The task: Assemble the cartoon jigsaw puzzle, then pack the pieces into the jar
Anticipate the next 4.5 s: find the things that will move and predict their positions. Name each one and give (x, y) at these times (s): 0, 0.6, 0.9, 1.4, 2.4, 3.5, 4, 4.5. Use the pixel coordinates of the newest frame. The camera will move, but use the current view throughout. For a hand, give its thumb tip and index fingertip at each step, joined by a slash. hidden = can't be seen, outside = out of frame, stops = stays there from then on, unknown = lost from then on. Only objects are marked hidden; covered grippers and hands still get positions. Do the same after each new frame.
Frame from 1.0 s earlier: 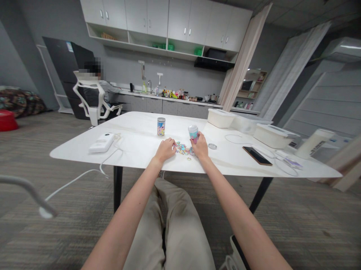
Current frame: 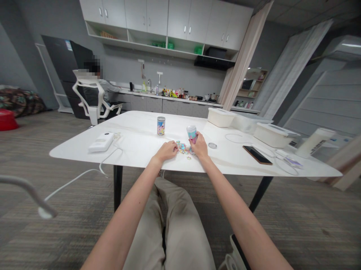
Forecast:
clear plastic jar with teal and pink label: (192, 134) (189, 135) (182, 140) (182, 141) (192, 134) (181, 141) (194, 132) (194, 134)
left hand: (177, 149)/(177, 151) (174, 142)/(176, 142) (174, 138)/(175, 138) (175, 141)/(178, 140) (177, 147)/(175, 149) (175, 140)/(176, 136) (178, 147)/(178, 145) (182, 153)/(185, 153)
right hand: (191, 139)/(195, 132) (189, 141)/(192, 132) (187, 145)/(184, 137) (186, 146)/(183, 137) (190, 139)/(195, 132) (186, 146)/(184, 137) (191, 138)/(197, 131) (191, 138)/(197, 132)

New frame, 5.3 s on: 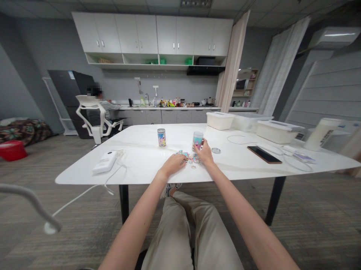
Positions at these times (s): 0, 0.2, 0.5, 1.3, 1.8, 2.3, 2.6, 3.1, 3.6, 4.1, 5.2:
clear plastic jar with teal and pink label: (197, 141) (196, 144) (192, 144) (190, 146) (189, 145) (187, 148) (185, 151) (184, 150) (194, 143) (191, 144) (185, 151)
left hand: (184, 163)/(187, 161) (184, 160)/(186, 160) (182, 159)/(184, 159) (184, 160)/(184, 161) (180, 156)/(181, 157) (179, 152)/(177, 152) (180, 152)/(178, 152) (178, 150)/(175, 154) (181, 162)/(182, 161) (183, 155)/(181, 157) (180, 153)/(178, 154)
right hand: (194, 145)/(200, 138) (193, 147)/(198, 140) (190, 150)/(193, 141) (188, 151)/(191, 143) (188, 152)/(190, 143) (190, 153)/(189, 143) (192, 154)/(186, 146) (190, 153)/(187, 144) (192, 147)/(197, 139) (189, 150)/(193, 142) (192, 155)/(186, 147)

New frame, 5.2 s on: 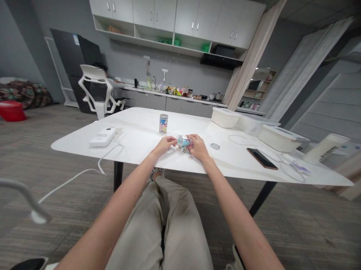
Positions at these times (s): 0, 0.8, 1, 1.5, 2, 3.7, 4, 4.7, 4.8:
clear plastic jar with teal and pink label: (184, 141) (195, 134) (194, 134) (193, 136) stops
left hand: (179, 142)/(177, 142) (179, 149)/(178, 148) (180, 147)/(178, 148) outside/(285, 267) outside outside/(271, 247) (212, 154)/(208, 161) (179, 149)/(178, 148) (179, 148)/(178, 147)
right hand: (190, 146)/(186, 137) (192, 138)/(198, 131) (190, 139)/(196, 133) (190, 140)/(196, 133) (190, 140)/(196, 133) (189, 141)/(195, 133) (194, 140)/(192, 139) (189, 141)/(194, 133) (189, 141)/(194, 133)

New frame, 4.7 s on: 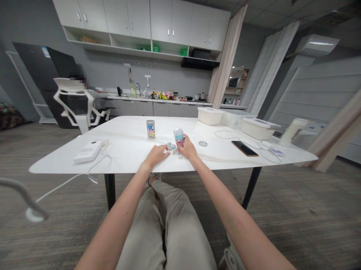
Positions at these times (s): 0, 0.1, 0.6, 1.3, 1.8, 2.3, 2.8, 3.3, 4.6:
clear plastic jar with teal and pink label: (179, 138) (179, 138) (173, 143) (192, 136) (186, 135) (181, 136) (172, 144) (184, 134) (173, 140)
left hand: (169, 152)/(168, 151) (169, 150)/(168, 150) (164, 144)/(167, 144) (169, 153)/(170, 154) (169, 153)/(169, 154) (167, 147)/(167, 146) (163, 142)/(162, 142) (160, 145)/(163, 142) (160, 140)/(162, 140)
right hand: (178, 143)/(182, 134) (178, 143)/(181, 134) (177, 148)/(175, 140) (188, 138)/(193, 137) (184, 138)/(189, 134) (180, 141)/(183, 136) (175, 148)/(174, 140) (183, 139)/(187, 134) (175, 147)/(176, 139)

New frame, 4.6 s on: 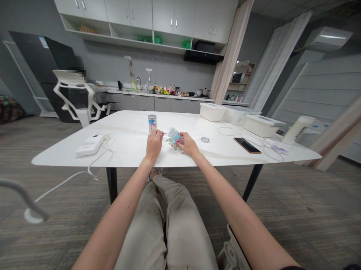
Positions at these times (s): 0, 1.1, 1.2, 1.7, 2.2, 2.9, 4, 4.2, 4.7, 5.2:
clear plastic jar with teal and pink label: (175, 136) (194, 132) stops
small jigsaw piece: hidden hidden hidden hidden hidden hidden hidden hidden (175, 143) (194, 118)
left hand: (162, 135)/(164, 135) (167, 146)/(168, 145) (166, 146)/(168, 145) (167, 146)/(168, 147) (167, 147)/(170, 145) (170, 149)/(171, 148) (168, 146)/(170, 147) (170, 148)/(173, 148) stops
right hand: (177, 142)/(178, 134) (192, 135)/(195, 133) (191, 135)/(195, 133) (175, 148)/(173, 144) (176, 148)/(173, 147) (174, 149)/(171, 148) (177, 145)/(171, 146) (177, 145)/(171, 146) (178, 144)/(172, 143) (195, 119)/(192, 119)

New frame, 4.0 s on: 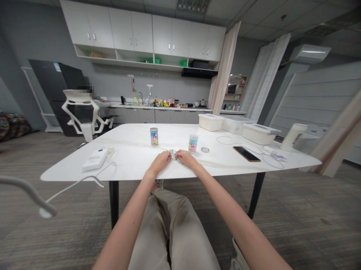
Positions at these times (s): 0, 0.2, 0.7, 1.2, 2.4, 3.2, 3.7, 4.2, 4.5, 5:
small jigsaw piece: hidden hidden (176, 154) (194, 129) hidden hidden hidden hidden hidden hidden
small jigsaw piece: hidden hidden hidden hidden hidden hidden (174, 153) (176, 145) (192, 131) (193, 133)
right hand: (178, 156)/(173, 157) (178, 156)/(173, 157) (179, 154)/(173, 154) (194, 130)/(192, 130) (186, 134)/(181, 133) (174, 157)/(170, 157) (176, 155)/(172, 155) (178, 146)/(173, 145) (193, 131)/(191, 130) (196, 136)/(192, 135)

